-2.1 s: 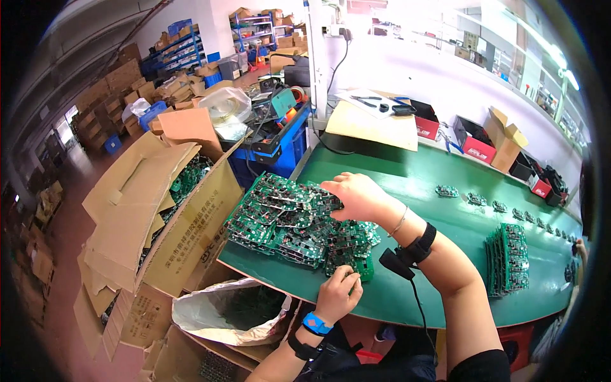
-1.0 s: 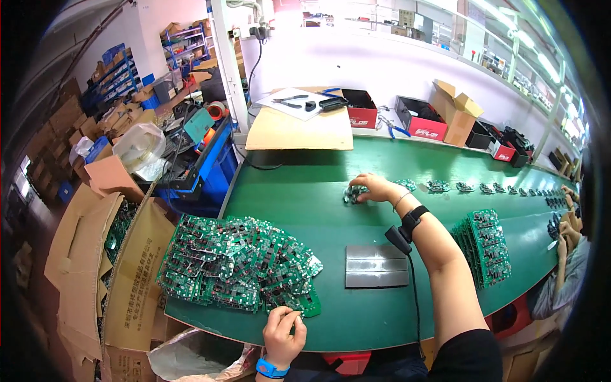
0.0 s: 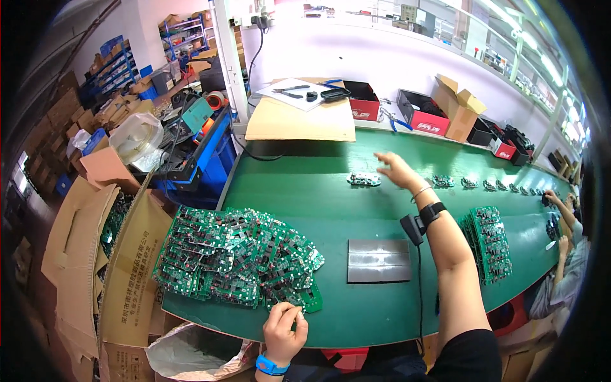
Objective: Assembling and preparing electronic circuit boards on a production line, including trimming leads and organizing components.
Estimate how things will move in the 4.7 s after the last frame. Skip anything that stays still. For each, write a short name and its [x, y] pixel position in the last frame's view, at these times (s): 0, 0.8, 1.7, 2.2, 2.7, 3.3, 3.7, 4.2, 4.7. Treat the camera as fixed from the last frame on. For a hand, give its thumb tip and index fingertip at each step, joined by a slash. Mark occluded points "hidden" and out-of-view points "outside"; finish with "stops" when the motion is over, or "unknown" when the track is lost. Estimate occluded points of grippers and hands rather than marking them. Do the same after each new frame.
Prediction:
small green circuit board: hidden [227, 222] [322, 177] [337, 176] stops
small green circuit board: hidden hidden hidden hidden [211, 236] [276, 149] [290, 174] [301, 175] [301, 175]
right hand: [377, 170]/[372, 155] [227, 232]/[237, 216] [336, 170]/[336, 170] [292, 181]/[290, 175] [216, 251]/[220, 228] [291, 151]/[293, 142] [303, 175]/[304, 165] [428, 189]/[428, 186] [477, 265]/[503, 223]

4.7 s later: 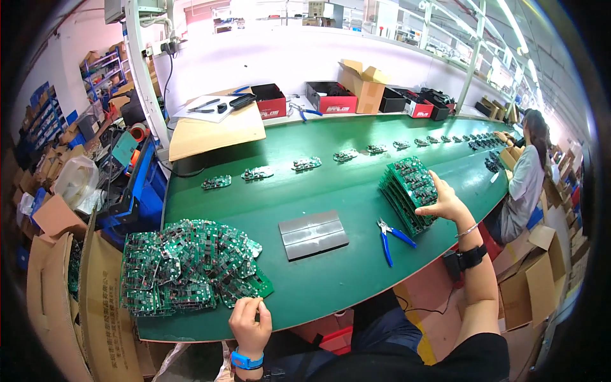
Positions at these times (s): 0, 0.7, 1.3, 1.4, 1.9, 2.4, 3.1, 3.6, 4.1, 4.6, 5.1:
green four-board circuit panel: [418, 183] [364, 241] [314, 235] [311, 238] [302, 229] [302, 220] [309, 227] [318, 264] [316, 280] [318, 283] [321, 283]
blue-handled cutting pliers: [390, 238] [390, 238] [383, 239] [381, 239] [373, 245] [406, 229] [386, 242] [377, 250] [351, 257] [342, 254] [343, 254]
left hand: [261, 305]/[260, 302] [321, 262]/[333, 248] [295, 231]/[305, 225] [288, 233]/[301, 227] [280, 226]/[293, 218] [280, 212]/[293, 202] [286, 217]/[307, 209] [289, 258]/[314, 249] [298, 279]/[305, 266] [301, 283]/[298, 265] [304, 286]/[299, 266]
right hand: [417, 213]/[430, 169] [405, 271]/[379, 220] [380, 270]/[392, 236] [379, 269]/[389, 236] [377, 260]/[384, 231] [404, 248]/[407, 222] [388, 256]/[388, 231] [380, 263]/[380, 239] [361, 268]/[356, 240] [357, 264]/[347, 236] [357, 265]/[348, 237]

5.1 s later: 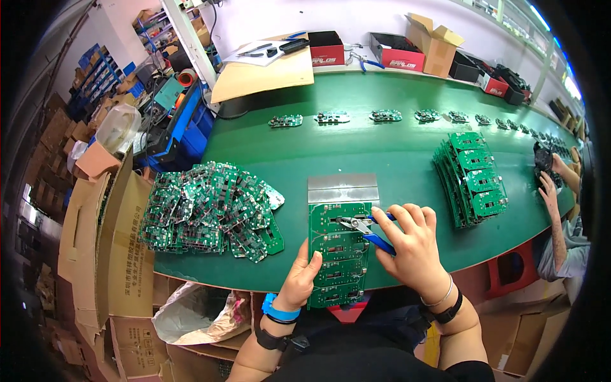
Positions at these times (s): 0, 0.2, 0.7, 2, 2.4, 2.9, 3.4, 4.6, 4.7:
green four-board circuit panel: [340, 254] [340, 255] [341, 253] [327, 248] [328, 250] [327, 249] [307, 254] [317, 238] [317, 239]
blue-handled cutting pliers: [368, 230] [368, 230] [367, 227] [360, 250] [358, 251] [358, 248] [364, 245] [349, 265] [350, 265]
left hand: [319, 253]/[322, 229] [319, 252]/[323, 230] [319, 250]/[324, 227] [300, 244]/[307, 223] [306, 249]/[307, 224] [304, 246]/[307, 222] [278, 240]/[320, 229] [291, 238]/[292, 214] unknown
right hand: [383, 247]/[380, 211] [383, 247]/[378, 213] [382, 244]/[376, 214] [374, 266]/[372, 232] [374, 268]/[370, 234] [374, 263]/[369, 233] [375, 259]/[374, 231] [368, 281]/[358, 250] [368, 281]/[359, 249]

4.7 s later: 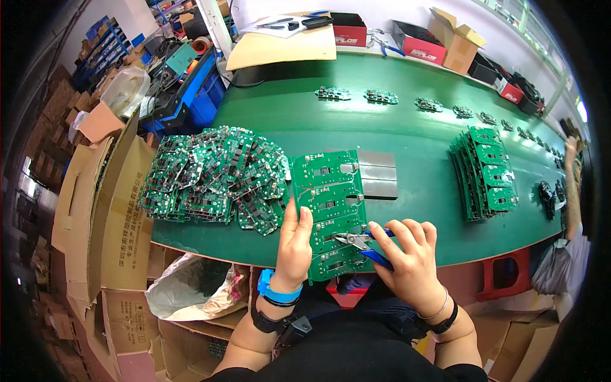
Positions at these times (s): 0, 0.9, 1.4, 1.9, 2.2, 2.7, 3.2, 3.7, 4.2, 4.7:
green four-board circuit panel: [332, 214] [332, 214] [319, 226] [327, 220] [323, 207] [321, 205] [317, 203] [318, 231] [319, 225] [362, 242]
blue-handled cutting pliers: [364, 244] [364, 244] [395, 223] [400, 220] [366, 261] [358, 259] [357, 258] [385, 225] [424, 225] [449, 220]
right hand: [380, 263]/[376, 227] [381, 262]/[377, 226] [400, 240]/[404, 210] [399, 235]/[408, 201] [381, 275]/[377, 241] [380, 276]/[372, 243] [382, 272]/[372, 241] [387, 239]/[390, 210] [421, 241]/[428, 211] [390, 225]/[390, 223]

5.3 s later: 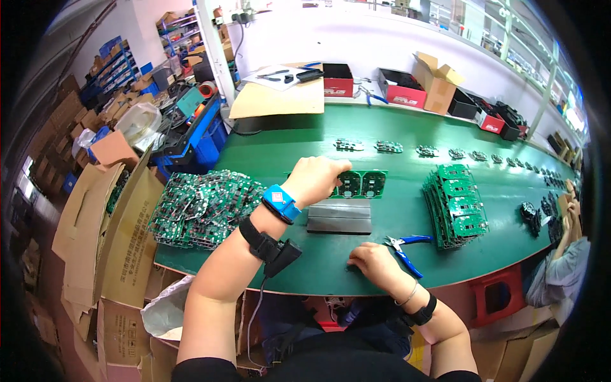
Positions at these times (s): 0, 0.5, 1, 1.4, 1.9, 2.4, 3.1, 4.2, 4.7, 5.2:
green four-board circuit panel: [344, 184] [346, 193] [347, 186] [346, 184] [333, 203] [340, 186] [337, 193] hidden hidden hidden
small green circuit board: hidden hidden hidden hidden hidden hidden hidden [342, 181] [359, 152] [337, 134]
small green circuit board: hidden hidden hidden hidden hidden hidden hidden [360, 218] [341, 205] [328, 207]
small green circuit board: hidden hidden hidden hidden hidden hidden hidden [340, 234] [332, 223] [326, 226]
thin green circuit panel edge strip: hidden hidden hidden [347, 209] [343, 250] stops
left hand: [340, 183]/[347, 170] [348, 193]/[353, 181] [352, 167]/[349, 161] [343, 163]/[344, 161] [334, 180]/[332, 180] [330, 157]/[332, 178] [334, 191]/[328, 179] [362, 200]/[364, 188] [328, 181]/[327, 177] [306, 187]/[312, 189]
right hand: [351, 262]/[354, 259] [379, 187]/[381, 179] [361, 178]/[363, 163] [384, 203]/[388, 204] [385, 249]/[388, 236] [363, 194]/[362, 186] [356, 187]/[358, 176] [333, 177]/[332, 157] [376, 154]/[376, 147] [346, 130]/[347, 129]

